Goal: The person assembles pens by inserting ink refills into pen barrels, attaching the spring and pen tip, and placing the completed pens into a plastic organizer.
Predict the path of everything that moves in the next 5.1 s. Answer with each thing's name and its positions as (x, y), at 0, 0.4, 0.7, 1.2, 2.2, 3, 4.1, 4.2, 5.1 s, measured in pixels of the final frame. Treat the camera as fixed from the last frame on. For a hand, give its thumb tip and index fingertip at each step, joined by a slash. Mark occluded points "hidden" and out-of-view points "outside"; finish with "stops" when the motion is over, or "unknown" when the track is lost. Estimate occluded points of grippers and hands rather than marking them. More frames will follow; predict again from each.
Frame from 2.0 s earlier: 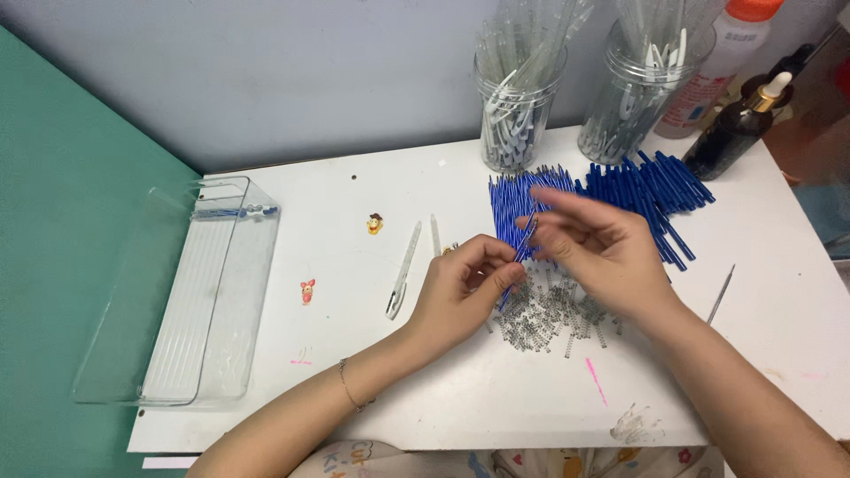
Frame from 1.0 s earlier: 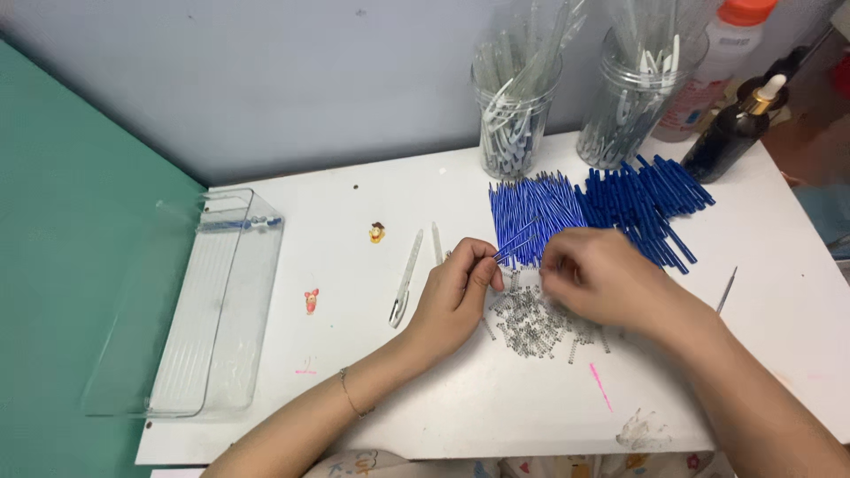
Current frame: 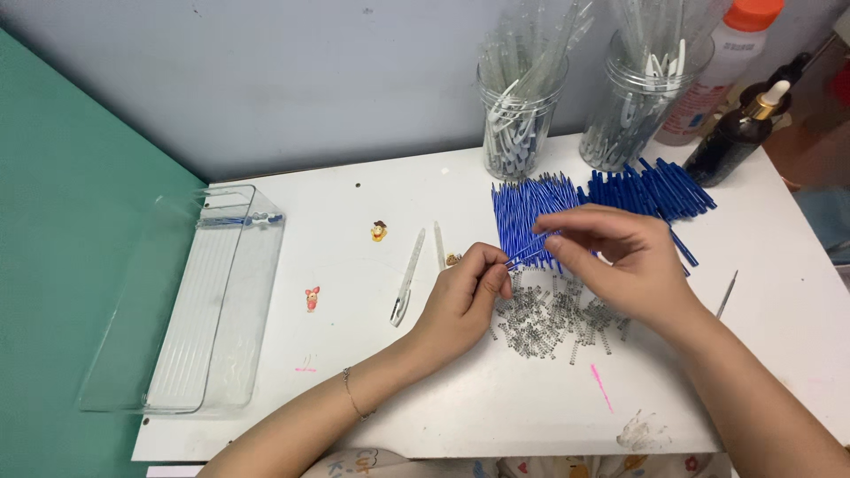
clear pen barrel with white clip: (408, 276) (408, 276) (408, 276) (419, 300) (435, 271) (477, 283) (481, 288) (478, 282) (445, 273)
clear pen barrel with white clip: (440, 247) (440, 247) (440, 247) (434, 295) (437, 265) (473, 275) (479, 278) (475, 273) (448, 266)
blue ink refill: (521, 250) (518, 248) (525, 250) (540, 263) (504, 265) hidden hidden hidden hidden
blue ink refill: (526, 258) (530, 252) (537, 247) (546, 260) (529, 260) (581, 205) hidden hidden hidden
left hand: (500, 265)/(508, 270) (512, 266)/(517, 264) (512, 268)/(515, 266) (409, 271)/(425, 276) (409, 277)/(427, 275) (462, 293)/(478, 295) (467, 300)/(483, 298) (463, 295)/(479, 294) (394, 298)/(428, 279)
right hand: (552, 243)/(544, 219) (514, 264)/(506, 257) (525, 249)/(519, 256) (539, 241)/(528, 241) (536, 270)/(524, 261) (585, 222)/(572, 198) (528, 248)/(512, 243) (521, 248)/(509, 244) (659, 278)/(674, 278)

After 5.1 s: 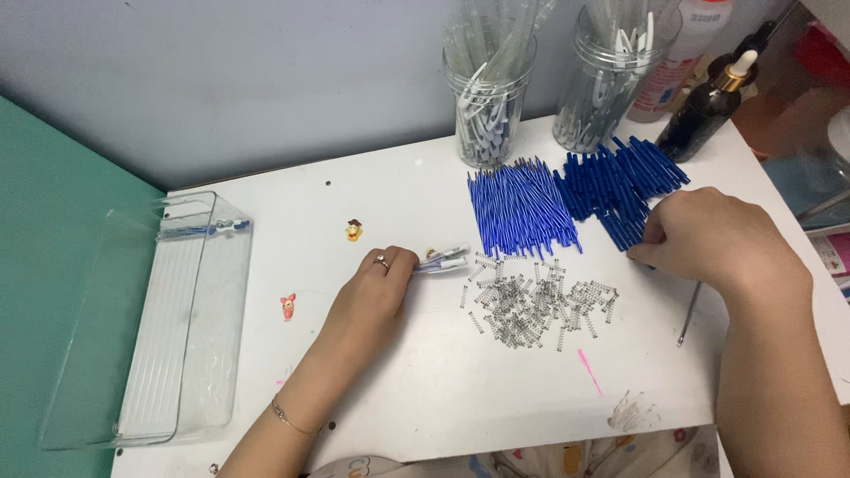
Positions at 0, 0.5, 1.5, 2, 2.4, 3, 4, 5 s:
clear pen barrel with white clip: (425, 268) (427, 262) (441, 275) (443, 276) (446, 276) (453, 278) (463, 294) (469, 288)
clear pen barrel with white clip: (428, 260) (441, 271) (430, 275) stops
dark blue plastic tube: hidden hidden (613, 236) (592, 260) (594, 244) (530, 237) (542, 244) (518, 267)
left hand: (374, 298)/(408, 276) (425, 277)/(428, 259) (444, 292)/(445, 275) (444, 292)/(444, 274) (446, 292)/(448, 277) (450, 296)/(456, 274) (467, 308)/(471, 286) (459, 302)/(466, 280)
right hand: (637, 257)/(652, 256) (662, 254)/(657, 256) (638, 254)/(654, 258) (624, 267)/(630, 272) (596, 261)/(627, 274) (548, 243)/(537, 234) (557, 236)/(552, 236) (539, 265)/(527, 260)

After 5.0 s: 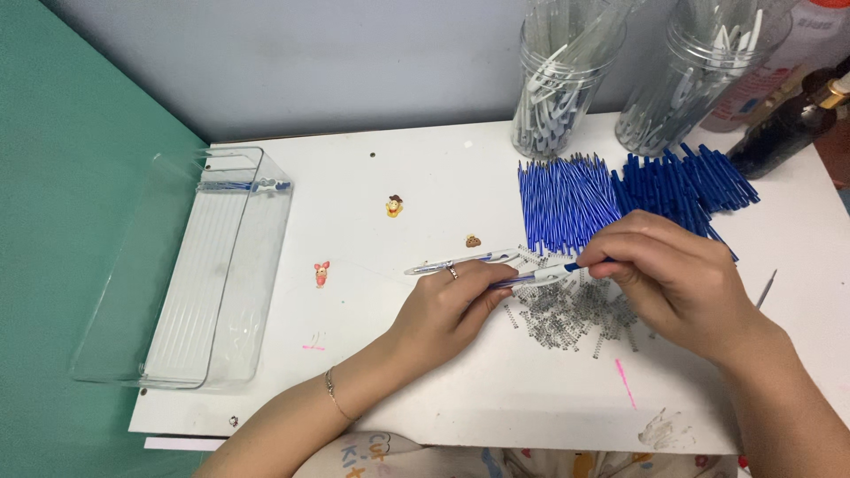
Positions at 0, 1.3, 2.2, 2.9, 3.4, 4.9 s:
clear pen barrel with white clip: (515, 280) (537, 296) (523, 300) (547, 341) (531, 325) (214, 196)
dark blue plastic tube: (579, 266) (550, 271) (497, 283) (466, 264) hidden hidden
left hand: (503, 292)/(513, 271) (527, 319)/(525, 306) (527, 311)/(533, 307) (557, 366)/(605, 360) (546, 340)/(556, 346) (163, 225)/(179, 215)
right hand: (604, 266)/(588, 259) (553, 269)/(533, 253) (495, 294)/(470, 268) (464, 274)/(447, 260) (480, 259)/(475, 274) (570, 216)/(559, 208)

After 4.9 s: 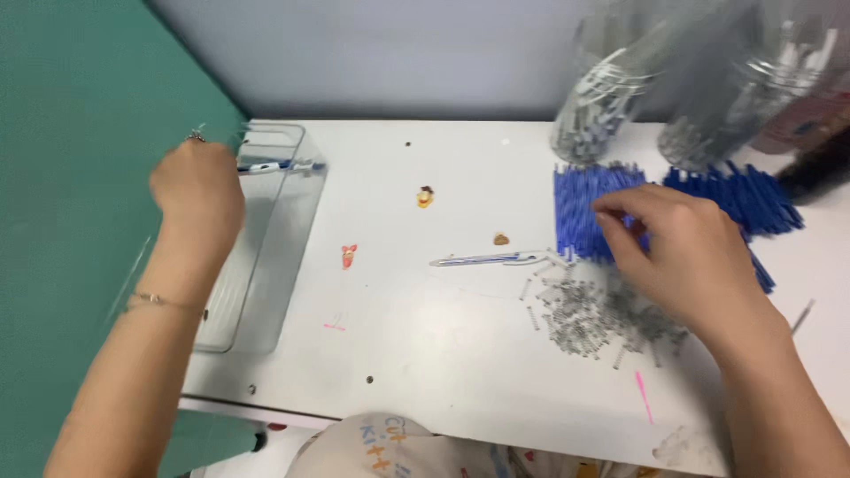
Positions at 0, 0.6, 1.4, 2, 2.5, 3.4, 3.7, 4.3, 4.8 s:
clear pen barrel with white clip: (252, 169) (268, 167) (277, 166) stops
clear pen barrel with white clip: (489, 259) (489, 259) (493, 253) (489, 237) (498, 253) (526, 269) (533, 278) (557, 326) (565, 347)
dark blue plastic tube: hidden hidden hidden hidden hidden (608, 226) (606, 231) (592, 274) (571, 271)
left hand: (203, 192)/(219, 184) (256, 175)/(251, 171) (481, 258)/(479, 250) (484, 244)/(493, 245) (492, 258)/(497, 261) (513, 282)/(518, 279) (520, 290)/(526, 292) (550, 326)/(566, 320) (559, 348)/(586, 313)
right hand: (608, 222)/(596, 213) (729, 235)/(711, 248) (612, 297)/(614, 296) (617, 262)/(605, 275) (742, 270)/(735, 255) (608, 227)/(592, 226) (599, 228)/(589, 238) (570, 280)/(567, 286) (557, 293)/(551, 256)

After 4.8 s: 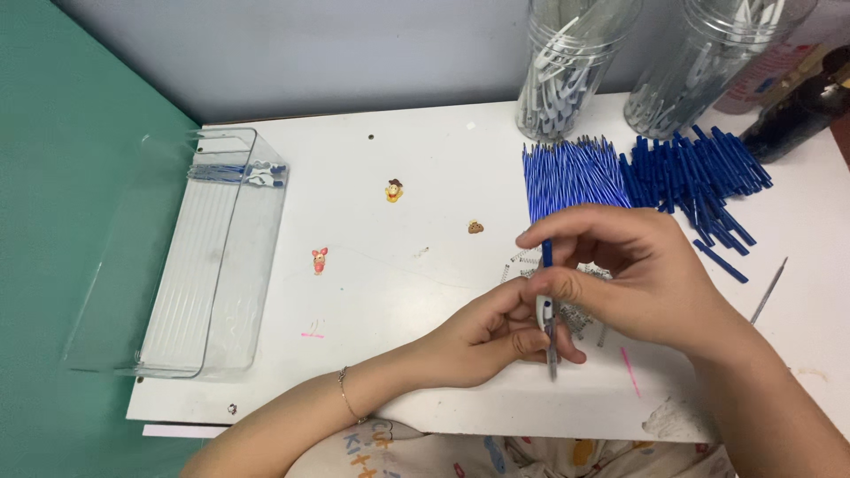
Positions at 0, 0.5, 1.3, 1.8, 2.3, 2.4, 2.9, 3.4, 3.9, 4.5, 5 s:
clear pen barrel with white clip: (550, 335) (545, 331) (540, 327) (536, 319) (156, 174) (186, 189) (220, 176) (228, 191) stops
blue ink refill: hidden hidden hidden hidden hidden hidden hidden hidden hidden (511, 222) (481, 256)
left hand: (543, 338)/(567, 299) (540, 331)/(563, 282) (535, 326)/(555, 290) (532, 321)/(550, 274) (150, 194)/(180, 167) (172, 196)/(195, 183) (187, 175)/(205, 162) (487, 291)/(510, 280) (487, 282)/(493, 276) (436, 218)/(425, 206) (427, 217)/(417, 206)
right hand: (535, 283)/(525, 246) (526, 276)/(517, 259) (523, 263)/(509, 270) (524, 259)/(509, 273) (532, 229)/(518, 196) (534, 228)/(521, 198) (540, 223)/(526, 217) (568, 215)/(574, 191) (570, 204)/(584, 199) (520, 239)/(525, 243) (500, 271)/(503, 280)

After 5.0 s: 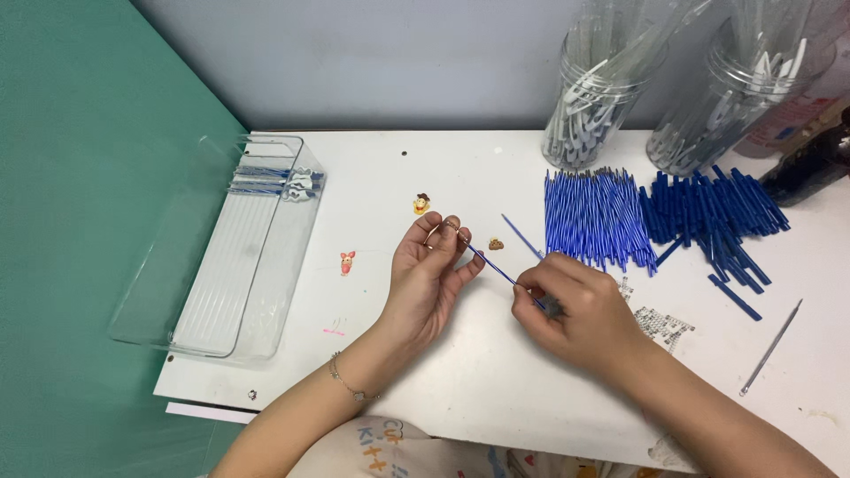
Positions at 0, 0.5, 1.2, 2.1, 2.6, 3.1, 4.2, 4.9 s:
clear pen barrel with white clip: hidden hidden hidden hidden (641, 58) (560, 89) (514, 230) (523, 241)
blue ink refill: (499, 271) (500, 270) (502, 273) (665, 182) (663, 164) (641, 172) hidden hidden
small metal spring: (453, 226) (455, 232) (465, 240) hidden hidden hidden hidden hidden
dark blue plastic tube: (668, 251) (668, 251) (668, 251) hidden hidden hidden (689, 249) (701, 240)
left hand: (451, 230)/(443, 219) (448, 233)/(441, 221) (450, 232)/(443, 222) (701, 12)/outside outside (496, 35)/(515, 42) (515, 262)/(528, 246) (521, 276)/(531, 259)
right hand: (516, 286)/(519, 295) (518, 286)/(520, 299) (521, 286)/(522, 297) (664, 204)/(657, 214) (678, 195)/(670, 192) (664, 202)/(658, 197) (716, 242)/(695, 238) (705, 240)/(689, 235)

